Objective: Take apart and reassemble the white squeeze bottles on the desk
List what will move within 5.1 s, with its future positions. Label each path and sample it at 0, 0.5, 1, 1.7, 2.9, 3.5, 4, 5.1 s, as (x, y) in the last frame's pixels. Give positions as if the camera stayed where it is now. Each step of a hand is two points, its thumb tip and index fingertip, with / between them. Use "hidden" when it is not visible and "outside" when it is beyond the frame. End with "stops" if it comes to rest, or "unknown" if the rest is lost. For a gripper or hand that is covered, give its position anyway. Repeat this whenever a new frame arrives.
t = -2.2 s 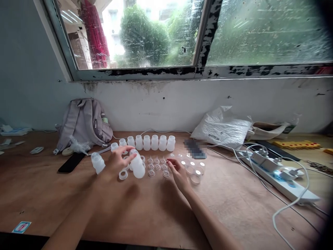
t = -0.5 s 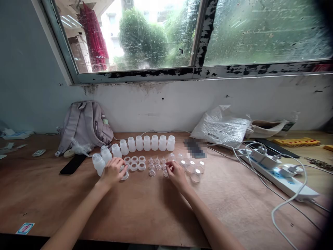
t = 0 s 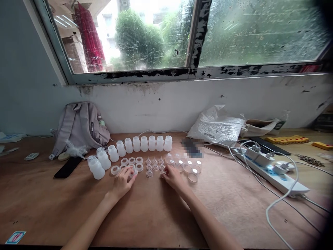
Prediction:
white screw collar ring: (132, 174) (152, 178) (155, 181) (158, 189) (157, 176) (157, 177) (145, 170) (151, 167)
clear silicone nipple: (163, 173) (157, 175) (156, 179) (157, 187) (157, 175) (157, 176) (150, 169) (155, 167)
left hand: (135, 175)/(134, 175) (155, 181)/(157, 176) (159, 187)/(161, 177) (159, 185)/(159, 184) (156, 181)/(158, 174) (154, 180)/(157, 174) (146, 170)/(149, 167) (116, 151)/(112, 147)
right hand: (163, 173)/(164, 173) (164, 177)/(158, 174) (165, 175)/(159, 174) (166, 171)/(161, 169) (160, 178)/(160, 175) (159, 177)/(160, 175) (156, 168)/(155, 168) (156, 169)/(158, 174)

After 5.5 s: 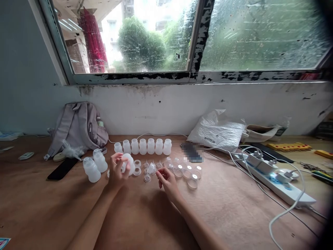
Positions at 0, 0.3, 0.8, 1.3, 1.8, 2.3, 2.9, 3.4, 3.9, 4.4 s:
white squeeze bottle body: (127, 165) (145, 181) (149, 185) (148, 185) (148, 186) (151, 183) (149, 190) (149, 191) (146, 184) (148, 187)
white screw collar ring: (151, 169) (154, 169) (157, 174) (156, 175) (156, 176) (158, 177) (156, 177) (154, 176) (150, 171) (155, 176)
clear silicone nipple: (155, 170) (158, 170) (161, 170) (159, 171) (159, 172) (161, 174) (158, 172) (157, 171) (152, 165) (159, 171)
clear dome cap: hidden hidden hidden hidden hidden hidden hidden hidden (171, 169) (163, 165)
left hand: (128, 164)/(129, 162) (146, 178)/(145, 172) (150, 180)/(153, 175) (151, 180)/(154, 175) (152, 180)/(154, 177) (156, 190)/(155, 178) (157, 189)/(157, 186) (156, 188)/(156, 185) (153, 182)/(151, 177) (154, 185)/(153, 176)
right hand: (157, 172)/(158, 175) (161, 169)/(161, 171) (165, 168)/(164, 170) (162, 169)/(162, 171) (161, 169)/(161, 171) (160, 170)/(164, 173) (156, 175)/(154, 168) (157, 177)/(152, 169) (168, 167)/(169, 164) (169, 166)/(167, 157)

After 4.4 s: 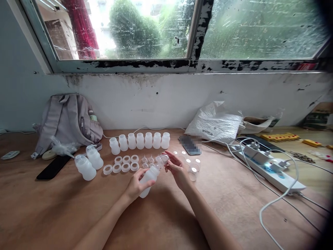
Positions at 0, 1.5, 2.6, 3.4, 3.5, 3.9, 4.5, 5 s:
white squeeze bottle body: (147, 183) (147, 179) (107, 148) (104, 152) stops
white screw collar ring: (155, 171) (152, 167) (103, 140) (101, 143) stops
clear dome cap: (163, 160) (154, 162) (102, 138) (100, 141) stops
white screw collar ring: (135, 167) (135, 167) (135, 167) (135, 167) (135, 167) (135, 167) (142, 173) (145, 181)
left hand: (154, 180)/(152, 171) (148, 177)/(146, 169) (105, 138)/(101, 137) (104, 139)/(101, 134) (111, 142)/(111, 138) (138, 169)/(136, 168) (144, 176)/(147, 171) (149, 187)/(150, 179)
right hand: (169, 161)/(166, 152) (160, 165)/(158, 156) (160, 165)/(158, 161) (158, 167)/(156, 163) (154, 172)/(152, 167) (149, 176)/(148, 173) (152, 172)/(151, 170) (155, 170)/(153, 169)

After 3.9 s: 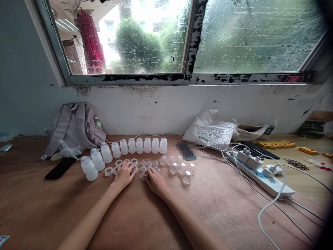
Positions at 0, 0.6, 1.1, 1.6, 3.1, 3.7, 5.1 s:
white squeeze bottle body: (116, 150) (116, 150) (116, 150) (116, 150) (116, 150) (116, 150) (146, 173)
white screw collar ring: (134, 169) (140, 174) (142, 182) (145, 176) (143, 171) (144, 171) (154, 166)
clear silicone nipple: (144, 176) (145, 174) (143, 180) (146, 174) (147, 170) (148, 170) (158, 166)
left hand: (136, 171)/(135, 170) (142, 177)/(144, 173) (145, 188)/(146, 180) (144, 171)/(142, 174) (142, 171)/(145, 170) (141, 166)/(141, 163) (148, 179)/(146, 164)
right hand: (146, 178)/(145, 175) (149, 174)/(148, 172) (151, 172)/(150, 171) (150, 179)/(147, 173) (150, 172)/(149, 170) (151, 172)/(151, 175) (160, 166)/(159, 165)

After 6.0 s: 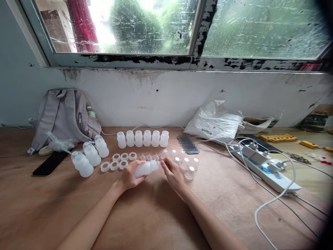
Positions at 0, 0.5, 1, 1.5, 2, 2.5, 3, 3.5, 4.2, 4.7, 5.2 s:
white squeeze bottle body: (143, 169) (143, 170) (140, 173) (140, 173) (141, 173) (143, 176) (146, 179) (147, 177) (150, 179) (149, 179) (151, 175)
left hand: (145, 175)/(146, 163) (144, 176)/(147, 163) (143, 170)/(146, 168) (143, 170)/(146, 169) (143, 171)/(146, 170) (144, 168)/(150, 173) (147, 169)/(155, 177) (148, 168)/(154, 174) (150, 172)/(158, 177) (152, 174)/(158, 177) (156, 177)/(157, 176)
right hand: (162, 161)/(165, 168) (161, 161)/(165, 169) (161, 162)/(161, 167) (160, 163)/(159, 164) (159, 162)/(162, 169) (158, 172)/(154, 159) (160, 171)/(159, 167) (163, 166)/(155, 157) stops

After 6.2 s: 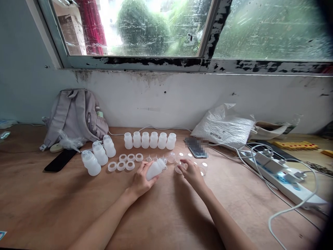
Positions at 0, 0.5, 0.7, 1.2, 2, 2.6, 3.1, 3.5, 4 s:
white squeeze bottle body: (154, 170) (154, 172) (154, 173) (155, 173) (158, 174) (159, 177) (123, 144) (115, 138) (101, 139)
white screw collar ring: (161, 164) (163, 166) (164, 168) (164, 169) (159, 164) (159, 166) (122, 136) hidden hidden
clear silicone nipple: (165, 161) (168, 163) (168, 165) (168, 167) hidden hidden hidden hidden hidden
clear dome cap: (181, 168) (171, 162) (169, 165) (166, 167) (160, 165) (181, 180) (124, 134) hidden hidden
left hand: (156, 176)/(155, 161) (156, 178)/(156, 163) (157, 180)/(157, 164) (156, 180)/(158, 166) (163, 188)/(161, 169) (162, 167)/(162, 159) (125, 131)/(122, 130) (119, 126)/(114, 121) (109, 130)/(109, 127)
right hand: (179, 163)/(179, 160) (177, 161)/(175, 157) (174, 164)/(172, 160) (172, 166)/(172, 166) (172, 170)/(175, 156) (172, 166)/(172, 159) (170, 168)/(167, 163) (170, 168)/(167, 163) (168, 166)/(166, 166)

